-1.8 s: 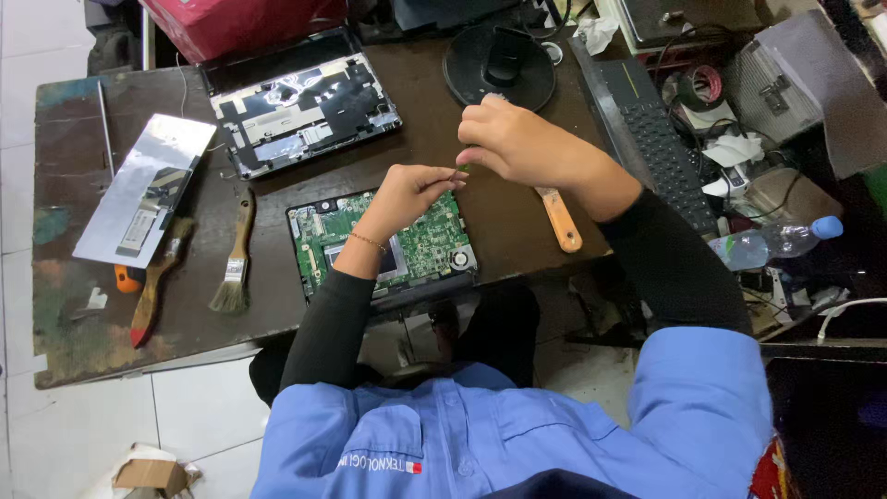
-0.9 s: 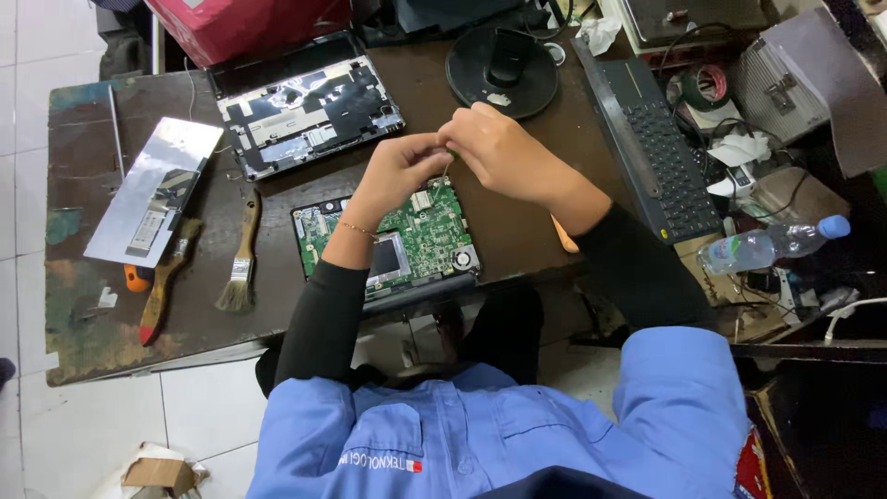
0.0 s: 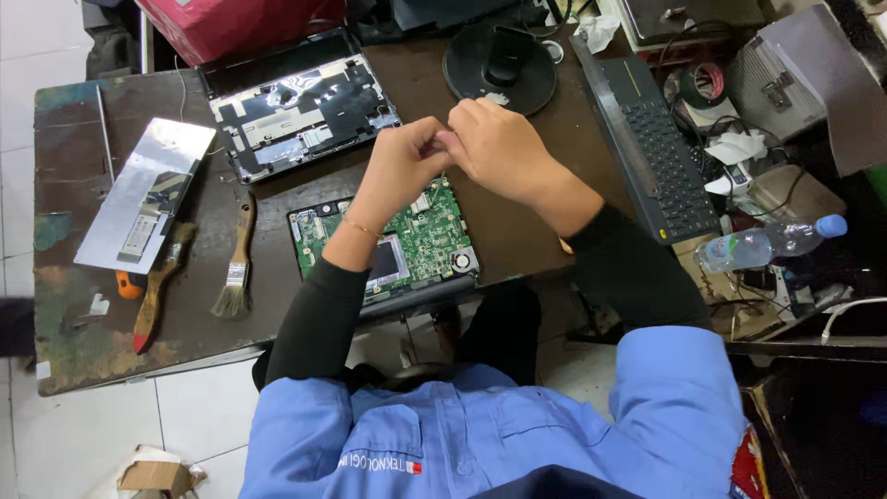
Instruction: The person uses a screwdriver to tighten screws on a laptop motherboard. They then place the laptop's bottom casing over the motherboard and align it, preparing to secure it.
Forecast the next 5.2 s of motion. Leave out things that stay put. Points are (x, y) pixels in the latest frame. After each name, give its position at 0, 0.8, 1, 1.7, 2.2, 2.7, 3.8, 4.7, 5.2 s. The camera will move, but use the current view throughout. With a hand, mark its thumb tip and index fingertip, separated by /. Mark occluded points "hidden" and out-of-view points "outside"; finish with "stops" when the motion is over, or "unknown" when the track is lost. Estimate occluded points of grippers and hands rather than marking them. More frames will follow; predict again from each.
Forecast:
green-handled screwdriver: (449, 146) (456, 143) (454, 143) (454, 138) (455, 144) (455, 146) (475, 130) (465, 124) (457, 132)
left hand: (454, 156)/(444, 153) (456, 155)/(444, 152) (454, 148)/(451, 145) (456, 153)/(440, 147) (463, 164)/(450, 153) (457, 162)/(454, 148) (414, 174)/(420, 166) (456, 145)/(445, 160) (459, 145)/(468, 136)
right hand: (445, 133)/(459, 136) (454, 141)/(465, 135) (444, 119)/(478, 122) (438, 131)/(472, 130) (456, 155)/(456, 140) (461, 145)/(455, 141) (466, 128)/(472, 120) (446, 118)/(465, 85) (460, 111)/(470, 123)

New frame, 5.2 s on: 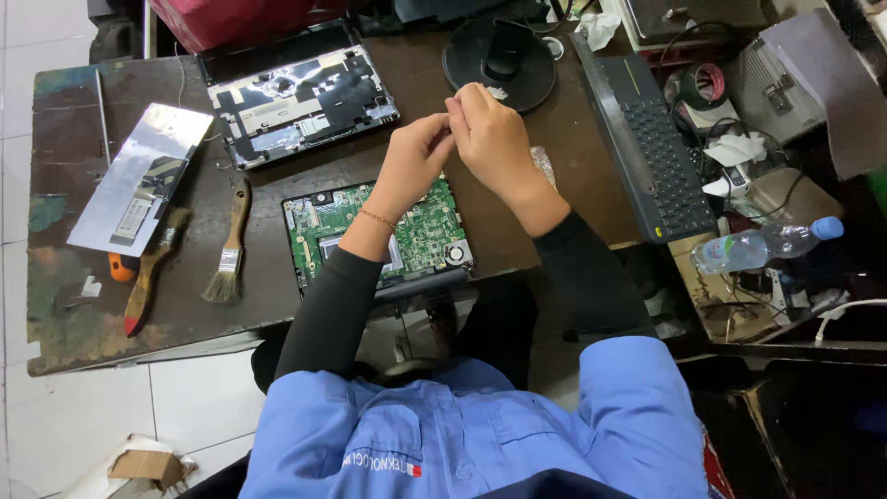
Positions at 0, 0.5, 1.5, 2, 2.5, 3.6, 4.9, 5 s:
left hand: (454, 138)/(463, 130) (454, 135)/(439, 143) (441, 141)/(424, 147) (459, 144)/(462, 131) (453, 144)/(458, 133) (457, 153)/(462, 141) (445, 132)/(455, 128) (447, 133)/(459, 127)
right hand: (455, 103)/(465, 116) (450, 104)/(458, 115) (437, 113)/(449, 116) (456, 113)/(466, 115) (448, 112)/(458, 114) (456, 124)/(465, 127) (435, 100)/(446, 103) (438, 102)/(446, 102)

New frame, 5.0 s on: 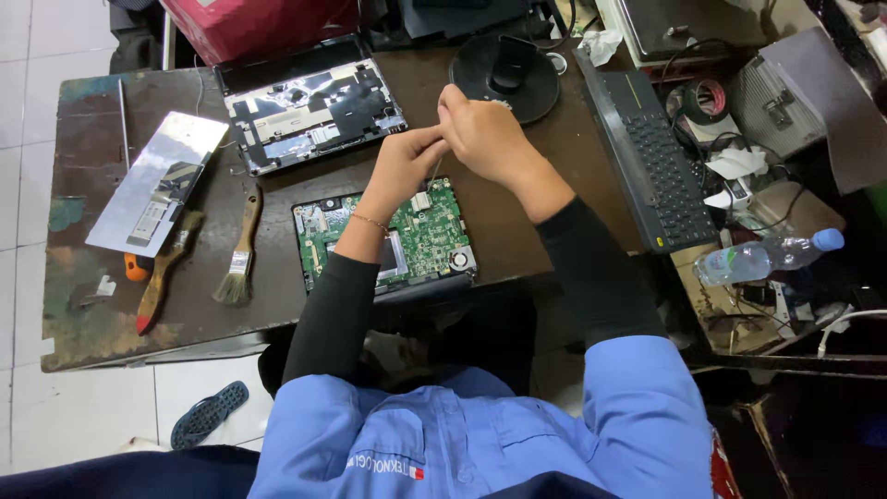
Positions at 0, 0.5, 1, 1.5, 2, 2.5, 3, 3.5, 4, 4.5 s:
green-handled screwdriver: (446, 141) (441, 124) (439, 135) (448, 118) (457, 124) (441, 141) (444, 132) (446, 138) (442, 119) (448, 134)
left hand: (452, 143)/(463, 137) (431, 143)/(413, 148) (442, 138)/(444, 125) (445, 137)/(433, 140) (445, 138)/(436, 146) (440, 143)/(449, 133) (445, 134)/(425, 145) (452, 135)/(453, 133) (438, 138)/(424, 147) (445, 143)/(432, 158)
right hand: (443, 113)/(451, 113) (425, 111)/(451, 113) (440, 110)/(443, 106) (426, 105)/(466, 128) (449, 115)/(467, 116) (438, 114)/(444, 112) (439, 107)/(456, 110) (444, 105)/(450, 105) (436, 98)/(442, 98) (450, 111)/(450, 98)

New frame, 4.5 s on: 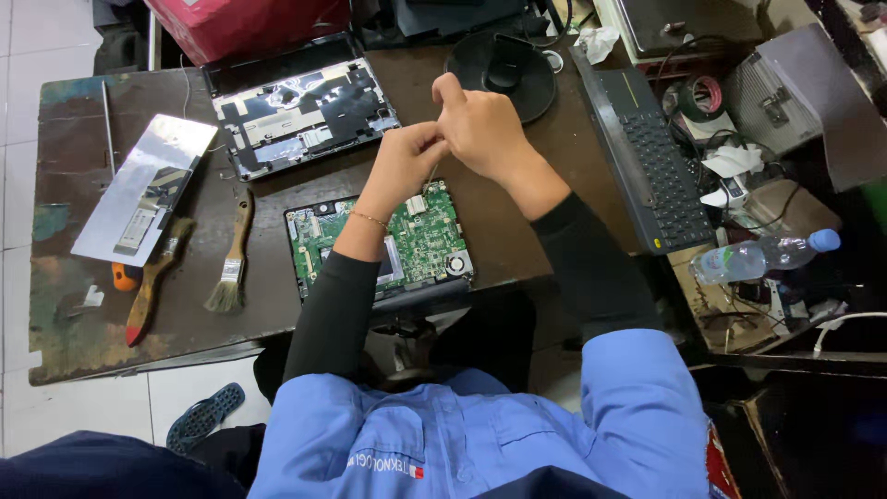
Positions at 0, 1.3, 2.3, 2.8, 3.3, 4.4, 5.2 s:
green-handled screwdriver: (443, 136) (439, 137) (433, 135) (439, 139) (434, 135) (440, 135) (427, 173)
left hand: (441, 146)/(428, 161) (448, 140)/(440, 136) (430, 136)/(422, 141) (444, 137)/(453, 129) (441, 141)/(441, 130) (444, 146)/(436, 141) (449, 207)/(434, 149)
right hand: (446, 113)/(446, 99) (441, 109)/(447, 115) (439, 121)/(432, 100) (444, 109)/(440, 106) (435, 114)/(434, 106) (439, 108)/(444, 102) (425, 132)/(431, 127)

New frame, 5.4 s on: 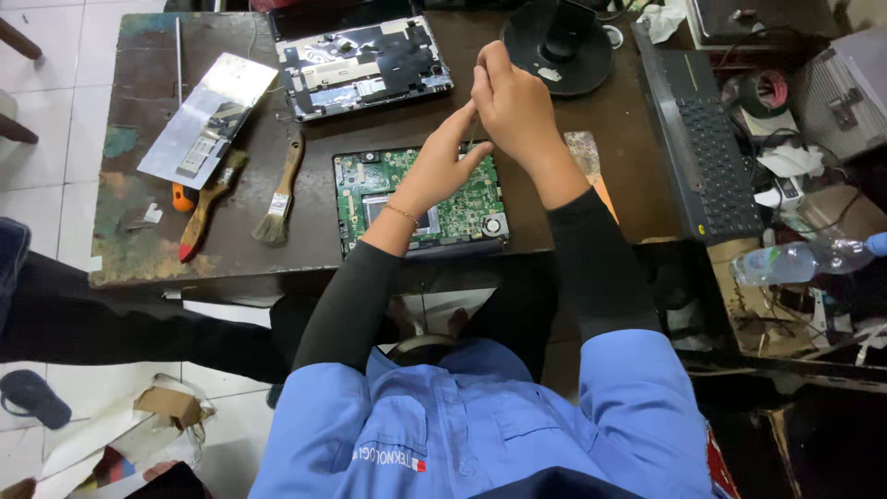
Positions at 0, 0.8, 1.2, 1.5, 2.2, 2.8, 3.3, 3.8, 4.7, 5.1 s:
green-handled screwdriver: (475, 116) (479, 89) (490, 89) (488, 84) (488, 91) (483, 93) (497, 85) (498, 96) (503, 86) (517, 78)
left hand: (491, 146)/(482, 93) (469, 114)/(465, 128) (483, 116)/(490, 94) (480, 116)/(480, 113) (482, 118)/(477, 118) (475, 123)/(476, 119) (481, 125)/(480, 124) (485, 125)/(477, 132) (486, 128)/(487, 125) (486, 131)/(478, 131)
right hand: (480, 72)/(486, 69) (474, 78)/(469, 62) (492, 43)/(497, 43) (479, 55)/(484, 49) (484, 51)/(492, 51) (478, 61)/(487, 57) (493, 73)/(493, 62) (500, 59)/(509, 61) (508, 62)/(503, 57) (497, 64)/(510, 68)

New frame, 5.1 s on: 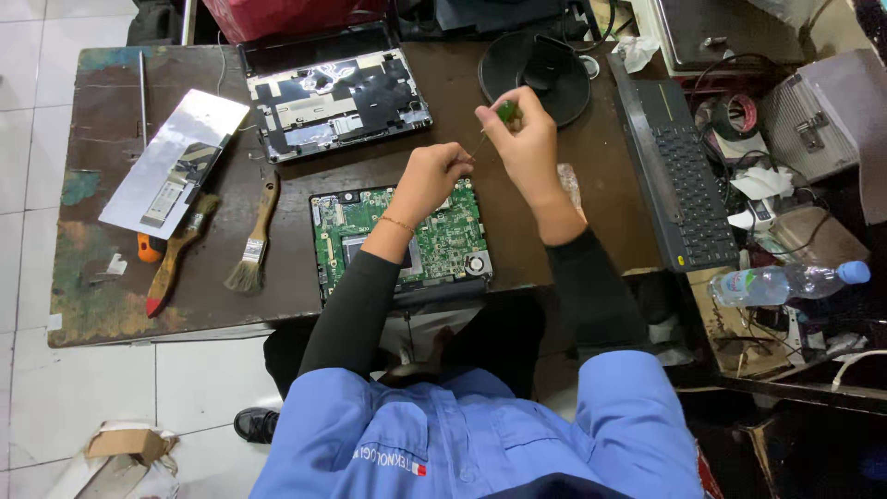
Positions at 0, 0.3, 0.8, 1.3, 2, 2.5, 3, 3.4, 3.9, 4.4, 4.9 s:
green-handled screwdriver: (499, 121) (509, 130) (503, 135) (501, 131) (484, 130) (494, 140) (489, 144) (489, 136) (482, 128) stops
left hand: (469, 169)/(461, 169) (436, 179)/(439, 156) (399, 201)/(430, 192) (394, 204)/(430, 194) (455, 179)/(466, 152) (462, 176)/(462, 178) (459, 177)/(462, 177) (462, 176)/(457, 178) (456, 176)/(452, 178) (459, 176)/(449, 177) (460, 176)/(441, 176)
right hand: (479, 112)/(493, 115) (492, 120)/(515, 99) (496, 121)/(516, 100) (493, 118)/(510, 96) (482, 130)/(481, 124) (480, 116)/(490, 123) (479, 116)/(484, 125) (471, 117)/(491, 105) (473, 115)/(482, 117) (479, 104)/(486, 106) (474, 99)/(479, 98)

